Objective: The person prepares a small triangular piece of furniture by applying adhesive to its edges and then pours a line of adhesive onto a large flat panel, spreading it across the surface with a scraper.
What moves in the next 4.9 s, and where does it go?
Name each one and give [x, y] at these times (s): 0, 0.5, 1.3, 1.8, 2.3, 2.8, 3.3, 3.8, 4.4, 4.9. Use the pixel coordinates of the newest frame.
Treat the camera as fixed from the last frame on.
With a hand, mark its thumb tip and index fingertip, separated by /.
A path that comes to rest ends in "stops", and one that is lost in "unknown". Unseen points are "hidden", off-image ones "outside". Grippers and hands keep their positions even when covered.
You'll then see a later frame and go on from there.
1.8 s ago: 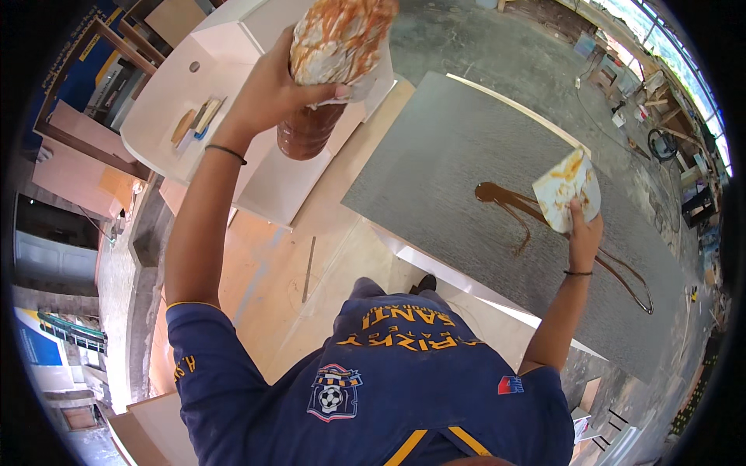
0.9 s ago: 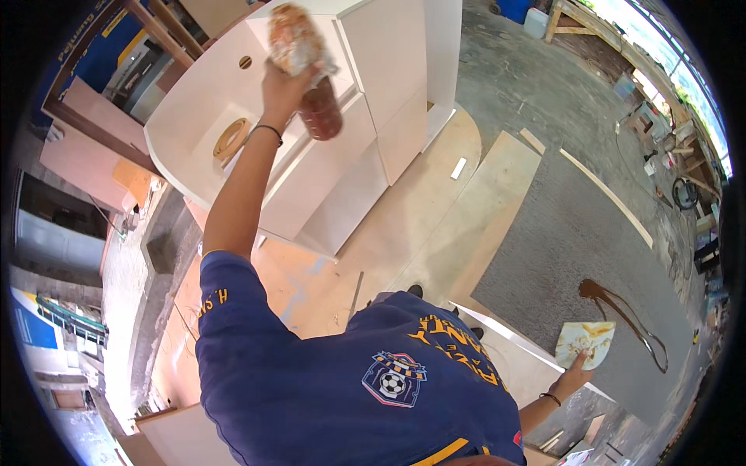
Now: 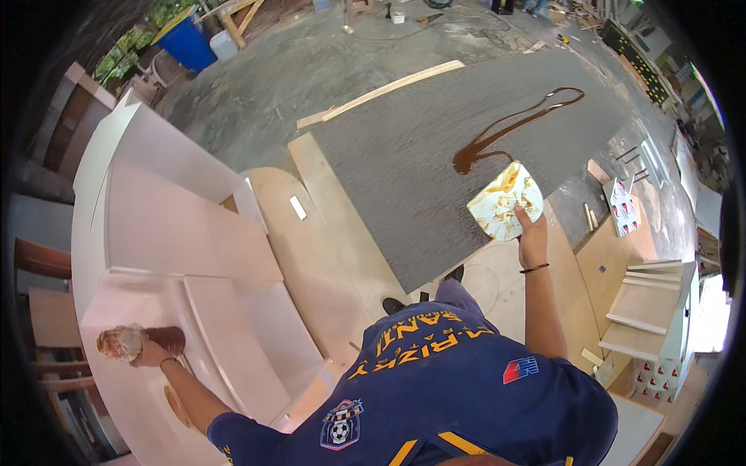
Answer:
white glue-stained scraper: [506, 203] [510, 198] [521, 203] [530, 188] [524, 167] [507, 161] [509, 154] [493, 120] [480, 137] [346, 172]
large gray laminate sheet: [478, 149] [478, 149] [478, 149] [478, 149] [478, 149] [485, 136] [475, 133] [473, 129] [460, 132] [476, 130]
left hand: [140, 328]/[133, 358] [149, 329]/[142, 359] [153, 329]/[143, 332] [168, 307]/[150, 339] [363, 228]/[350, 231] [357, 223]/[350, 231] [357, 220]/[352, 229] [363, 217]/[354, 226] [370, 212]/[359, 218] [377, 207]/[362, 216]
right hand: [517, 206]/[520, 197] [523, 202]/[527, 190] [530, 211]/[529, 204] [540, 194]/[535, 187] [545, 168]/[534, 165] [530, 157]/[519, 157] [526, 149]/[518, 146] [519, 120]/[507, 110] [478, 122]/[469, 118] [341, 161]/[323, 160]

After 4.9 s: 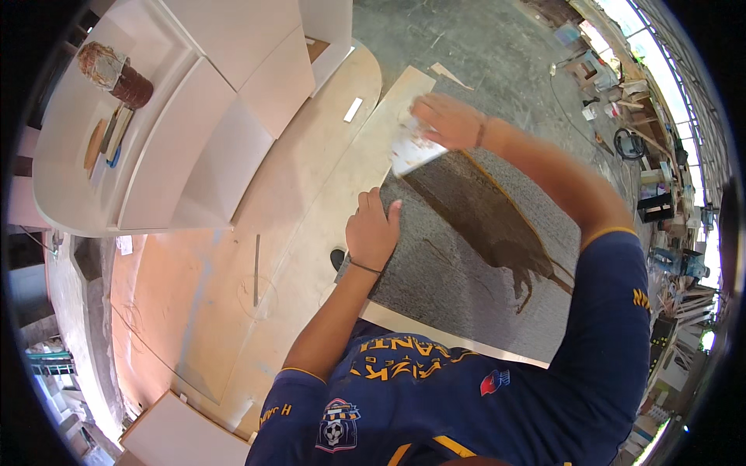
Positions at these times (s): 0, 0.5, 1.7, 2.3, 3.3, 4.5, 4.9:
white glue-stained scraper: [416, 147] [482, 185] [506, 211] [508, 65] [545, 214] [565, 150] [559, 269]
large gray laminate sheet: [530, 256] [524, 238] [527, 250] [523, 240] [529, 256] [532, 267] [534, 267]
left hand: [396, 203]/[377, 191] [403, 208]/[376, 191] [398, 205]/[369, 188] [397, 204]/[369, 189] [386, 204]/[360, 187] [374, 200]/[345, 184] [374, 201]/[349, 184]
right hand: [425, 134]/[415, 114] [494, 176]/[487, 151] [515, 214]/[522, 191] [518, 65]/[526, 51] [557, 219]/[566, 201] [573, 147]/[579, 139] [570, 269]/[573, 256]

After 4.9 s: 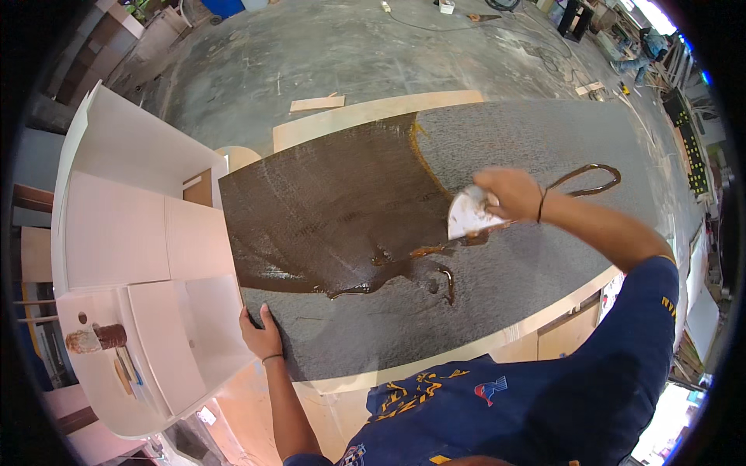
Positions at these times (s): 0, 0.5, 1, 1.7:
white glue-stained scraper: [473, 213] [424, 58] [484, 158] [539, 192]
right hand: [486, 202]/[479, 184] [428, 54]/[430, 39] [493, 146]/[487, 128] [550, 182]/[542, 156]

